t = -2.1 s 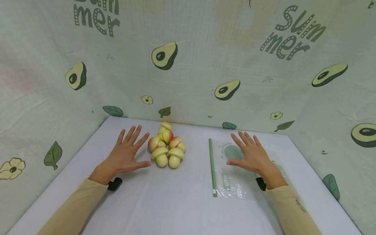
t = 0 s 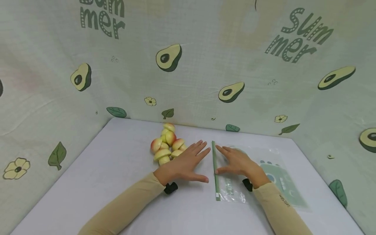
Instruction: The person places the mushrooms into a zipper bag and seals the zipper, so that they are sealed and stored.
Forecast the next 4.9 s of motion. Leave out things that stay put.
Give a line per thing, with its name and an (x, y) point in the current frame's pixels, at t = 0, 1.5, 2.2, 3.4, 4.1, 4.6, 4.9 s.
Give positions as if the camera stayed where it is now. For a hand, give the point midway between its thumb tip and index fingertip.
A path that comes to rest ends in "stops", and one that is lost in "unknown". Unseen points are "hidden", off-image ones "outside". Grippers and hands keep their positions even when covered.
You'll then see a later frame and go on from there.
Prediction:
right hand: (217, 160) (220, 164) (220, 166) (222, 166) (228, 167) (229, 167) (232, 169)

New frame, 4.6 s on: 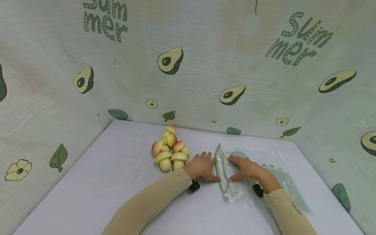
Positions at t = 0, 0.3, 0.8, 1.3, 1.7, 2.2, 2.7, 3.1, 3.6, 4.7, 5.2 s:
right hand: (230, 170) (233, 171) (228, 167) (229, 170) (231, 169) (229, 167) (227, 168) (228, 165) (228, 164) (228, 158) (226, 158)

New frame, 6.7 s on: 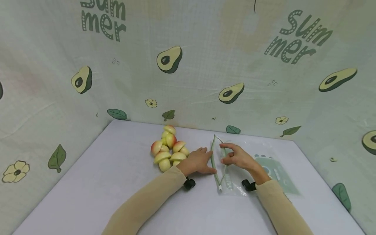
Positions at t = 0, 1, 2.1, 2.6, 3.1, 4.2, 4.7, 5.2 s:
yellow toy mushroom with red-tipped cap: (177, 159) (177, 159) (177, 159) (177, 159) (179, 165) (190, 167) stops
left hand: (216, 163) (214, 165) (198, 162) (190, 162) (184, 165) (195, 169) stops

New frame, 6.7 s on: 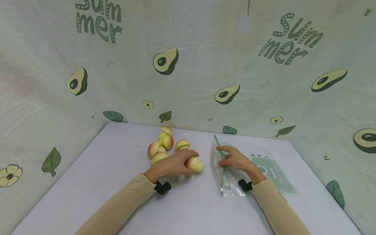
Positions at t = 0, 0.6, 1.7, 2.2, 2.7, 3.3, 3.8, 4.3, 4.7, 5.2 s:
yellow toy mushroom with red-tipped cap: (194, 165) (206, 155) (211, 150) (211, 150) (211, 150) (213, 151) (215, 151) stops
left hand: (196, 166) (207, 156) (212, 151) (213, 152) (213, 150) (213, 151) (215, 151) stops

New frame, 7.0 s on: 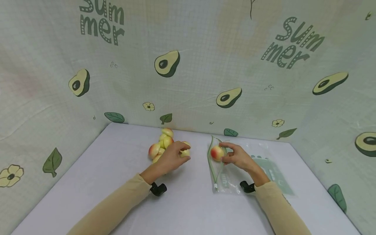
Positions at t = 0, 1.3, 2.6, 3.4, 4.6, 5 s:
yellow toy mushroom with red-tipped cap: (157, 161) (157, 161) (162, 166) (166, 167) (171, 167) (172, 167)
left hand: (190, 155) (166, 151) (166, 158) (168, 164) (170, 165) (171, 166)

